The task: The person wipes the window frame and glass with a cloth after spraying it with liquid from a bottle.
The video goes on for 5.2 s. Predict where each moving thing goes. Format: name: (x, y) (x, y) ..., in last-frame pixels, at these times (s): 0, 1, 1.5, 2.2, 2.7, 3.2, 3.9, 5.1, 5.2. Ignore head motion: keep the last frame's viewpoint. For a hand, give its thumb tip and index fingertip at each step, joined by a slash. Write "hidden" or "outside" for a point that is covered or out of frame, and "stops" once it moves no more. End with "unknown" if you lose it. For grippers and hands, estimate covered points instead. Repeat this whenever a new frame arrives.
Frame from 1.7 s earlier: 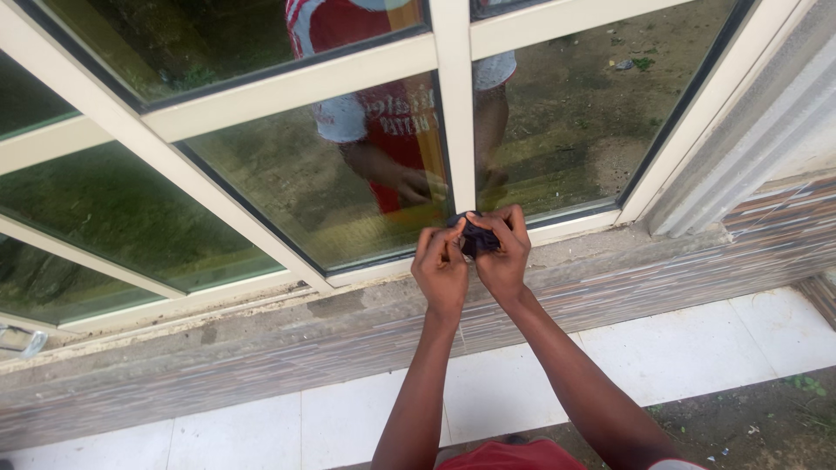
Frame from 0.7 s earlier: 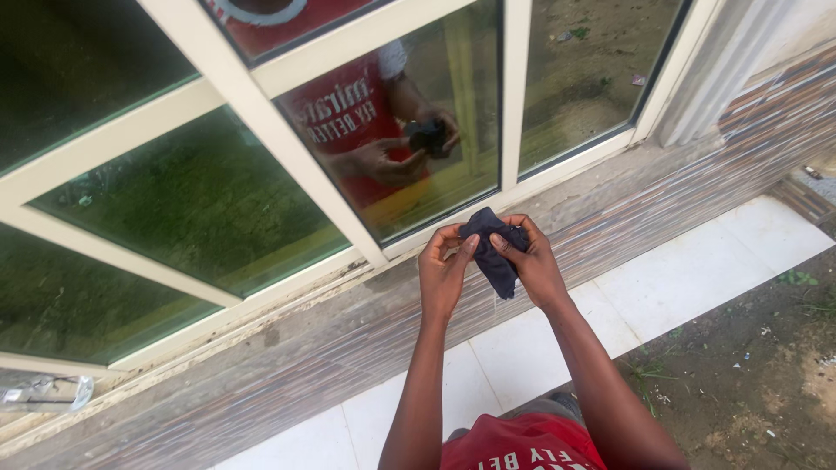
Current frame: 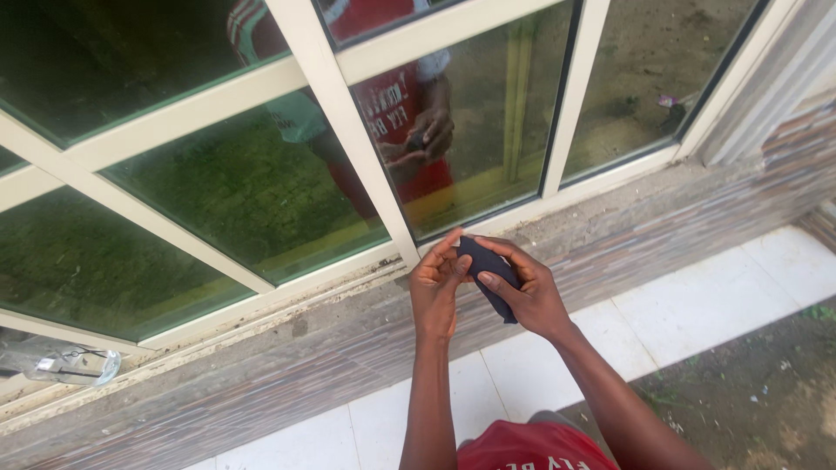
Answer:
dark navy cloth: (489, 272) (593, 53) (562, 51) (502, 76) (548, 63) (432, 105) (595, 43) (400, 133) (400, 126)
left hand: (469, 259)/(459, 235) (520, 149)/(500, 99) (517, 166)/(492, 124) (506, 187)/(474, 146) (494, 196)/(466, 156) (438, 226)/(415, 191) (545, 189)/(522, 150) (372, 236)/(362, 219) (370, 243)/(360, 226)
right hand: (483, 278)/(479, 243) (577, 61)/(588, 40) (557, 55)/(558, 35) (494, 85)/(490, 60) (536, 63)/(539, 48) (416, 111)/(415, 96) (577, 48)/(586, 23) (381, 143)/(379, 121) (379, 135)/(378, 111)

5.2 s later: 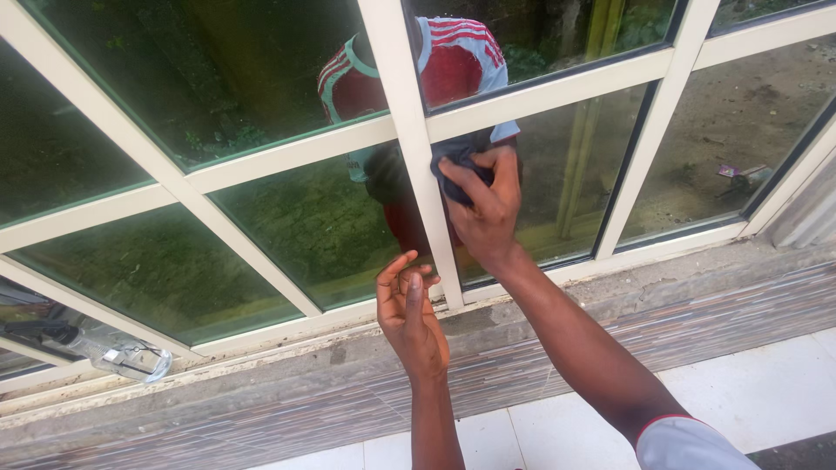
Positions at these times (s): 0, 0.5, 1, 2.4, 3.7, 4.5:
dark navy cloth: (460, 175) (462, 196) (463, 198) (491, 181) (493, 169) (558, 159)
left hand: (414, 278)/(406, 260) (411, 290)/(402, 270) (439, 290)/(432, 270) (473, 291)/(467, 271) (482, 270)/(473, 248) (517, 261)/(510, 241)
right hand: (438, 180)/(443, 160) (444, 201)/(445, 183) (447, 203)/(446, 187) (475, 183)/(472, 165) (480, 171)/(482, 152) (547, 164)/(545, 146)

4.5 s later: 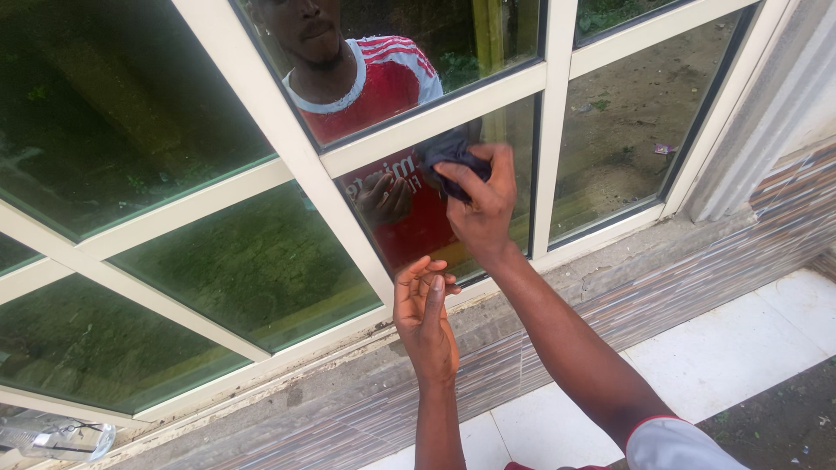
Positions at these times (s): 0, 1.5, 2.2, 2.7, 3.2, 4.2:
dark navy cloth: (458, 174) (514, 159) (532, 158) (529, 147) (529, 148) (508, 188)
left hand: (438, 280)/(430, 260) (483, 259)/(475, 240) stops
right hand: (451, 179)/(442, 163) (505, 165)/(501, 150) (522, 166)/(520, 151) (516, 154)/(514, 142) (524, 163)/(517, 146) (508, 197)/(502, 183)

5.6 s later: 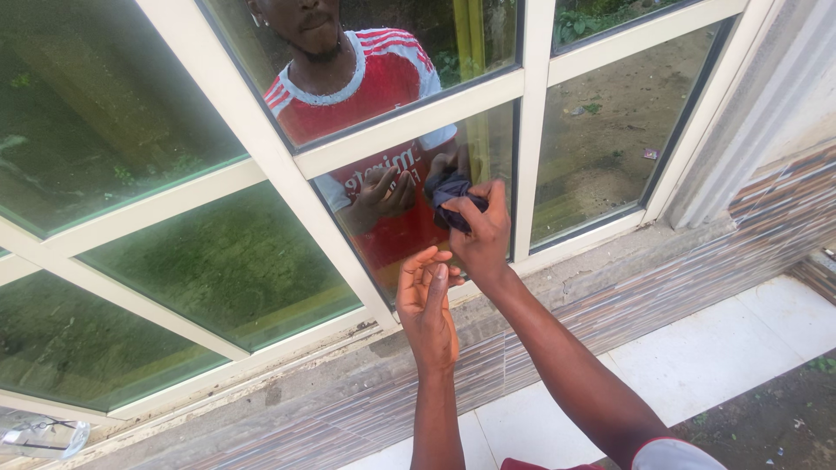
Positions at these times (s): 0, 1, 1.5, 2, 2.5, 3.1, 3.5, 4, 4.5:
dark navy cloth: (457, 208) (429, 187) (425, 214) (415, 209) (396, 189) (370, 194) (370, 233) (359, 200) (377, 239)
left hand: (443, 269)/(438, 250) (428, 274)/(423, 256) (413, 271)/(399, 248) (403, 275)/(388, 252) (395, 284)/(384, 262) (381, 296)/(369, 274) (361, 304)/(350, 282) (343, 317)/(335, 296) (340, 323)/(332, 302)
right hand: (457, 214)/(450, 202) (429, 200)/(419, 184) (425, 226)/(415, 210) (415, 220)/(404, 204) (399, 203)/(384, 185) (375, 207)/(356, 188) (367, 241)/(355, 228) (356, 200)/(340, 181) (381, 248)/(363, 231)

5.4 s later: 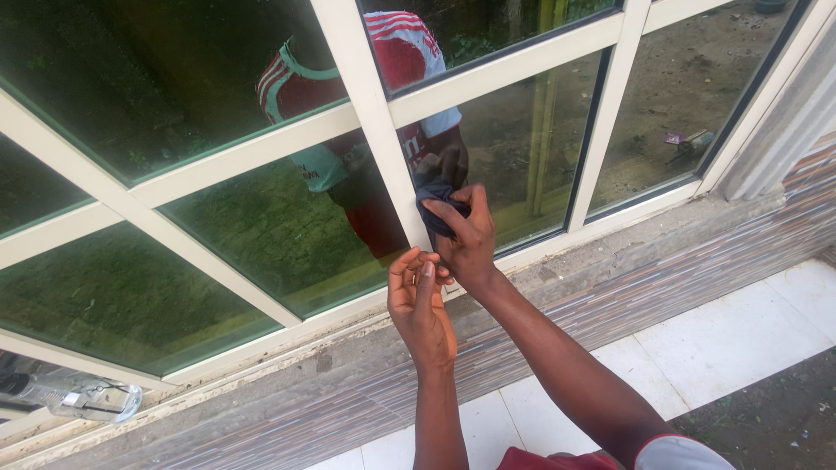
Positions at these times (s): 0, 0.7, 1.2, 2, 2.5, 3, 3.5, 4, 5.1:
dark navy cloth: (440, 209) (443, 206) (437, 176) (438, 162) (466, 205) (478, 170) (483, 166) (501, 188) (537, 132)
left hand: (429, 268)/(420, 252) (421, 275)/(412, 260) (428, 273)/(421, 258) (444, 272)/(435, 256) (439, 268)/(432, 253) (455, 263)/(448, 247) (469, 253)/(461, 239) (473, 245)/(465, 233) (514, 224)/(506, 211)
right hand: (438, 223)/(429, 200) (438, 213)/(430, 193) (437, 185)/(428, 163) (446, 177)/(430, 157) (465, 213)/(460, 198) (477, 179)/(468, 162) (484, 177)/(476, 159) (497, 195)/(494, 180) (538, 138)/(533, 119)

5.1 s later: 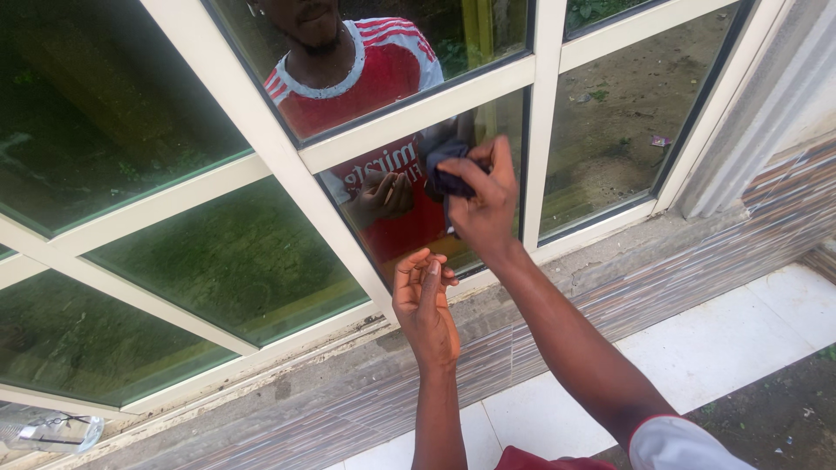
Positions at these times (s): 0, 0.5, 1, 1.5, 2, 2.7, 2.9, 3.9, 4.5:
dark navy cloth: (451, 175) (472, 210) (486, 167) (498, 178) (508, 203) (506, 187) (510, 220) (491, 233) (476, 225)
left hand: (435, 267)/(429, 254) (447, 263)/(441, 250) (458, 261)/(452, 247) (459, 258)/(453, 246) (456, 256)/(450, 243) (457, 257)/(451, 245) stops
right hand: (454, 180)/(443, 164) (471, 216)/(467, 205) (485, 172)/(479, 157) (500, 186)/(494, 169) (501, 213)/(497, 196) (505, 192)/(506, 184) (509, 222)/(508, 214) (491, 237)/(486, 225) (476, 228)/(472, 214)

